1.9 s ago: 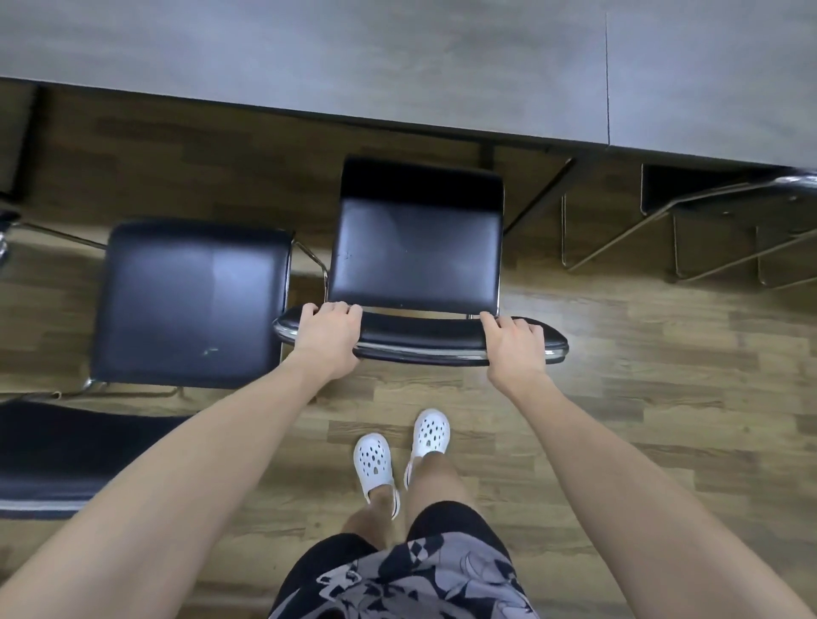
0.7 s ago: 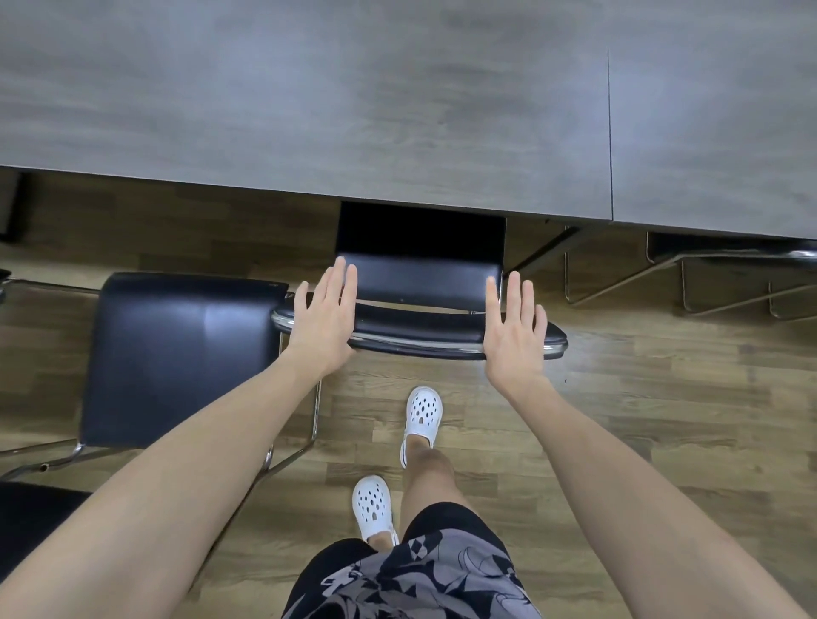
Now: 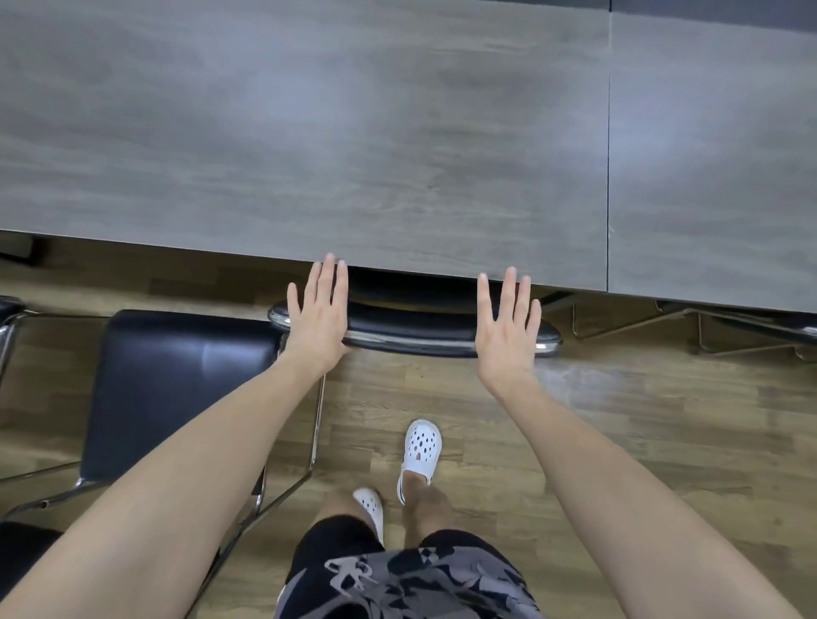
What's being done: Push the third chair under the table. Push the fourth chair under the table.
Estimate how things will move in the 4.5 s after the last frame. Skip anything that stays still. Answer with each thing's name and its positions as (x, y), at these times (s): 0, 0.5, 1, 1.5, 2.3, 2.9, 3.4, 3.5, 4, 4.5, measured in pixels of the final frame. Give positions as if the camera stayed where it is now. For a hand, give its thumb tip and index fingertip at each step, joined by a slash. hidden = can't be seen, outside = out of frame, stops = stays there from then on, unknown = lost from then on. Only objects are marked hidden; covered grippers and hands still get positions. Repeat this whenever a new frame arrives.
black chair with chrome frame: (415, 322) (419, 302) (418, 300) (424, 294) stops
left hand: (350, 353)/(335, 265) (341, 310)/(343, 229) (344, 308)/(344, 227) (322, 318)/(354, 255) (330, 437)/(336, 425) (343, 532)/(336, 512) (293, 570)/(289, 550) (272, 576)/(269, 561) (132, 614)/(138, 595) outside
right hand: (505, 336)/(490, 274) (506, 301)/(492, 238) (499, 302)/(487, 239) (475, 334)/(483, 272) (429, 448)/(435, 425) (429, 532)/(435, 500) (385, 565)/(395, 537) (366, 571)/(379, 546) outside/(249, 599) outside

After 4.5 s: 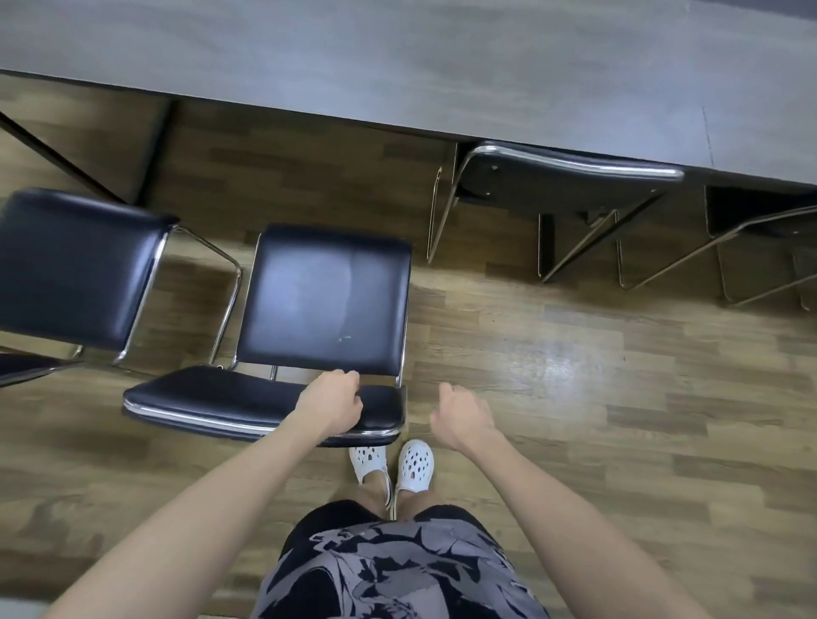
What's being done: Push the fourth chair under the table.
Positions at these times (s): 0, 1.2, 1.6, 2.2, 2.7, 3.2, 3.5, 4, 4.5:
black chair with scuffed seat: (310, 338) (332, 339) (337, 340) (334, 344) (334, 343) (332, 342) (333, 331) (336, 314) (339, 299)
left hand: (352, 391)/(351, 389) (185, 387)/(192, 389) (183, 435)/(204, 392) (198, 427)/(209, 390) (197, 420)/(210, 383) (196, 417)/(211, 379) (208, 399)/(218, 363) (214, 373)/(224, 340) (220, 349)/(228, 318)
right hand: (441, 409)/(445, 400) (282, 412)/(315, 401) (328, 444)/(337, 401) (348, 447)/(345, 416) (346, 441)/(342, 409) (344, 435)/(341, 403) (352, 412)/(345, 386) (358, 386)/(352, 359) (361, 359)/(357, 332)

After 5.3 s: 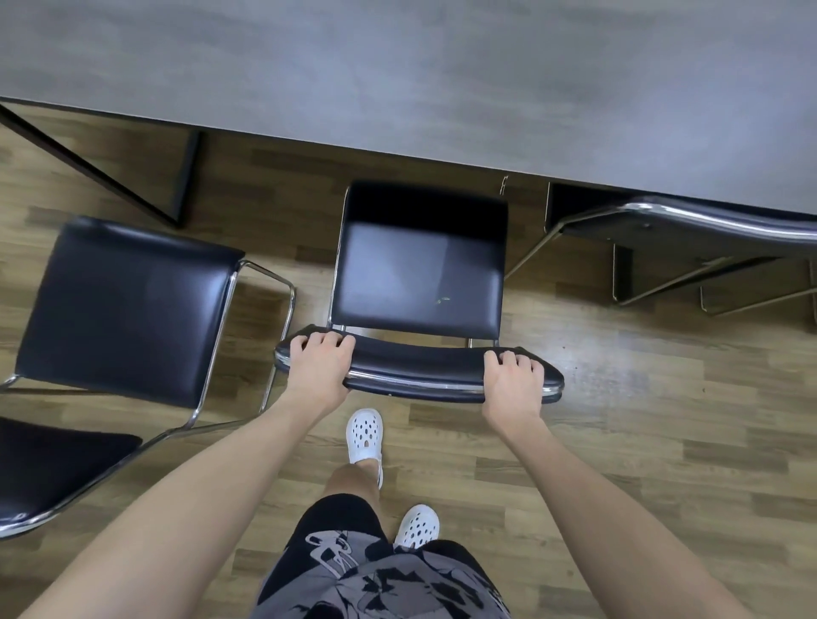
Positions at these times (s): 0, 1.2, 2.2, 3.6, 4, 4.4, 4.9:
black chair with scuffed seat: (419, 306) (428, 256) (436, 235) (439, 207) (445, 197) stops
left hand: (342, 381)/(348, 344) (360, 279)/(365, 244) (369, 229)/(369, 148) (362, 205)/(360, 139) (357, 319)/(349, 267) (341, 387)/(335, 361) (322, 463)/(312, 433)
right hand: (501, 399)/(494, 369) (506, 298)/(503, 252) (529, 229)/(517, 165) (496, 222)/(497, 165) (427, 330)/(437, 300) (410, 392)/(422, 368) (416, 469)/(422, 437)

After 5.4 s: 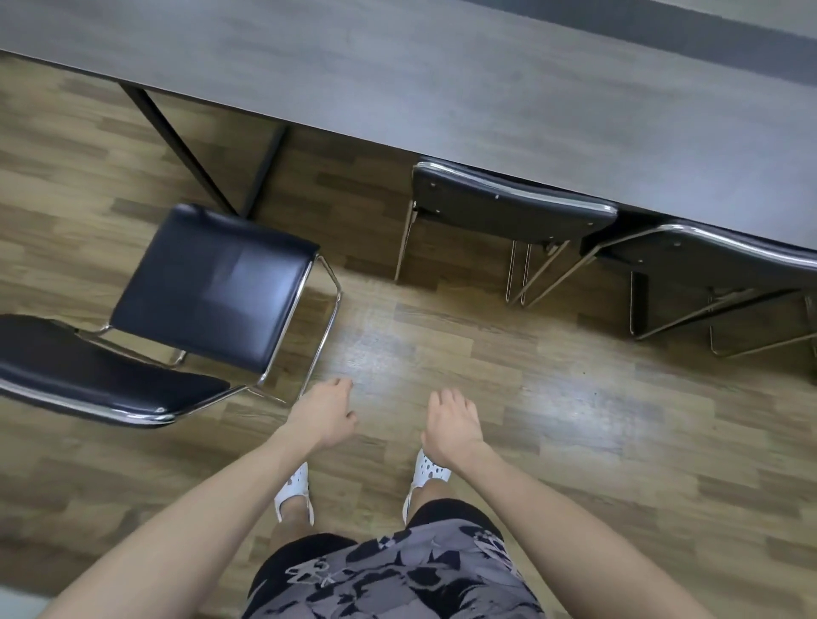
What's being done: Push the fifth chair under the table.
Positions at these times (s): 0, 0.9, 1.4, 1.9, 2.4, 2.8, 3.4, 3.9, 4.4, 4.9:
black chair with dented seat: (185, 325) (185, 325) (185, 325) (185, 325) (217, 333) (224, 335) (225, 338) (230, 340) stops
left hand: (350, 408)/(348, 381) (216, 411)/(220, 397) (194, 386)/(194, 379) (153, 377)/(164, 367) (59, 353)/(61, 354) outside/(21, 344) outside/(14, 336) outside/(8, 340) stops
right hand: (431, 423)/(435, 403) (308, 432)/(326, 408) (288, 408)/(296, 391) (220, 406)/(239, 399) (91, 390)/(147, 381) (98, 421)/(133, 387) (119, 422)/(133, 389) (111, 422)/(131, 386) stops

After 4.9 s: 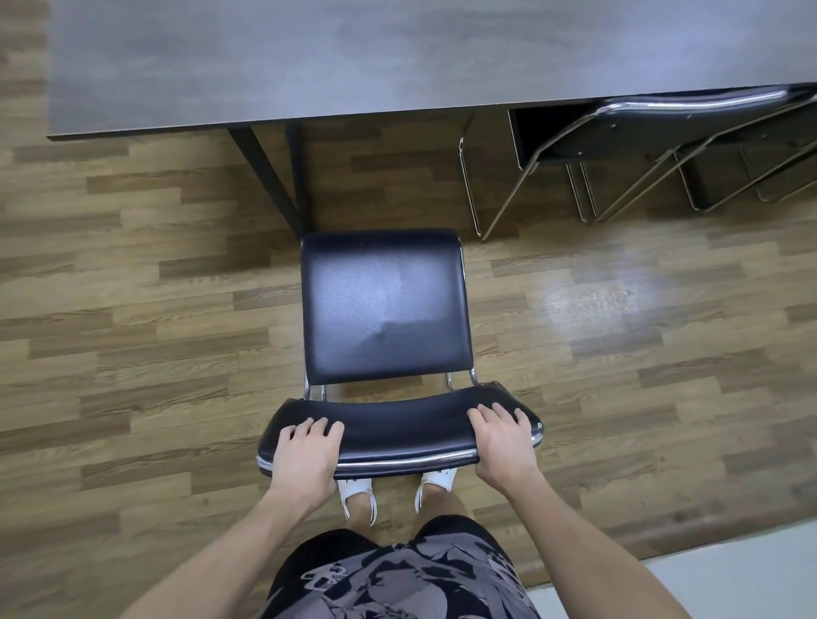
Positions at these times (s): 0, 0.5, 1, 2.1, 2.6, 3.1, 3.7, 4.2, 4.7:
black chair with dented seat: (392, 359) (390, 330) (394, 300) (410, 241) (419, 217) (427, 203) (431, 192) (432, 178) (435, 170)
left hand: (322, 465)/(335, 428) (322, 424)/(330, 390) (322, 376)/(337, 341) (348, 297)/(360, 251) (365, 260)/(370, 211) (371, 227)/(376, 175) (377, 205)/(380, 145) (374, 184)/(376, 121) (370, 171)/(377, 106)
right hand: (487, 456)/(473, 419) (479, 420)/(467, 388) (479, 378)/(467, 342) (494, 299)/(478, 250) (506, 252)/(488, 198) (513, 219)/(491, 166) (512, 188)/(492, 131) (509, 168)/(488, 111) (514, 155)/(490, 96)

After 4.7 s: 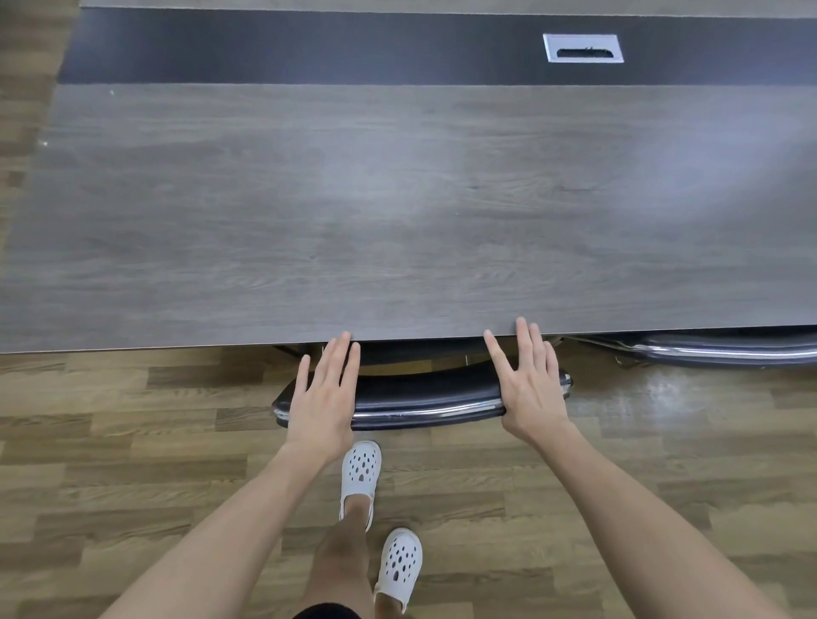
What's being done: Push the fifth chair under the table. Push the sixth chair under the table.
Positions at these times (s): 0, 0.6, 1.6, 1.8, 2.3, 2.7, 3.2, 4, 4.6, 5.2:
black chair with dented seat: (423, 393) (423, 372) (419, 361) stops
left hand: (334, 414)/(349, 341) (334, 383)/(350, 314) (351, 395)/(346, 308) (353, 408)/(343, 327) (362, 481)/(331, 408) (297, 497)/(278, 424) (143, 521)/(163, 475) (61, 498)/(81, 449) (95, 429)/(115, 386) (33, 390)/(72, 361)
right hand: (520, 401)/(495, 330) (511, 372)/(491, 301) (494, 372)/(493, 296) (477, 392)/(493, 323) (461, 481)/(467, 419) (412, 496)/(413, 460) (276, 524)/(282, 492) (198, 483)/(212, 453) (200, 445)/(218, 409) (128, 429)/(164, 407)

